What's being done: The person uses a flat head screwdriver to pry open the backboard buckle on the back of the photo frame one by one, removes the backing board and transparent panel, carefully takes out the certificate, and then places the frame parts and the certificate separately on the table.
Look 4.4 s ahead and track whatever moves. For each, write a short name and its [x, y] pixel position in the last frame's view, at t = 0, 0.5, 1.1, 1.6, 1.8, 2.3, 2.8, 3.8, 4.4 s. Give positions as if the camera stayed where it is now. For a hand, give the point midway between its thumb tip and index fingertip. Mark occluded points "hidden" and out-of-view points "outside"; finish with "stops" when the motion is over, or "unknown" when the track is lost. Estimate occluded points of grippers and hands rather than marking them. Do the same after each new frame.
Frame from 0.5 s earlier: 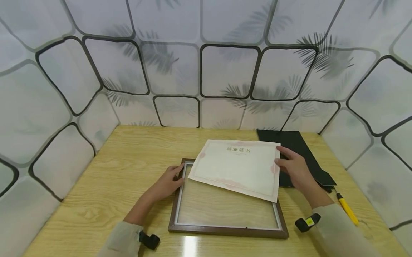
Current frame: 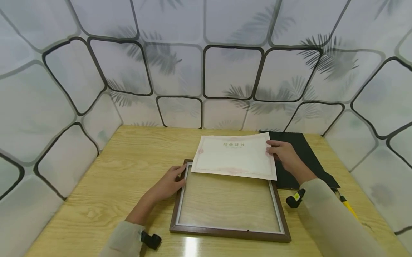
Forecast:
white certificate with pink border: [234, 156] [231, 148] [227, 147] stops
left hand: [186, 171] [186, 172] [186, 174] [186, 173] [186, 173] [186, 173] [186, 173] [185, 176] [182, 178]
right hand: [266, 145] [260, 139] [256, 140] [257, 143] [257, 144] [262, 138] [260, 155] [228, 197] [209, 219]

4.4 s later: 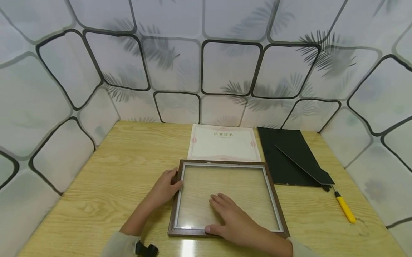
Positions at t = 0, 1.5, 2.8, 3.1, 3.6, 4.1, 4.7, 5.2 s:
right hand: [207, 214] [205, 233] [202, 215] [193, 216] [189, 213] [184, 214] [181, 213] [180, 216]

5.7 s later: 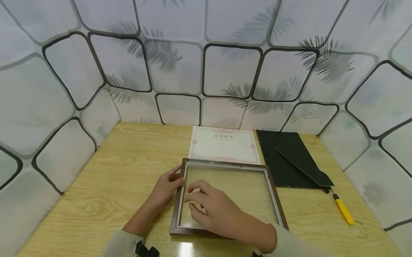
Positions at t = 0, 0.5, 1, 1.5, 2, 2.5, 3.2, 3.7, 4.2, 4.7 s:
transparent panel: [230, 190] [240, 174] [272, 177] [308, 186] [320, 185] [326, 190] [324, 185] [293, 169] [248, 149] [223, 146]
right hand: [188, 203] [211, 180] [263, 161] [328, 157] [374, 150] [387, 159] [391, 162] [353, 157] [298, 155] [265, 148]

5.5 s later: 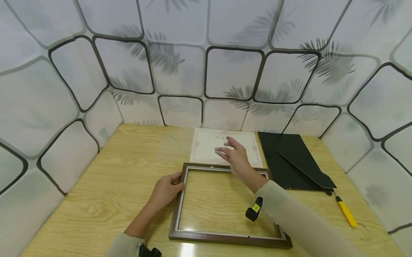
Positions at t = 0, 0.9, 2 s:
transparent panel: [192, 146] [165, 146] hidden
right hand: [225, 142] [194, 149] unknown

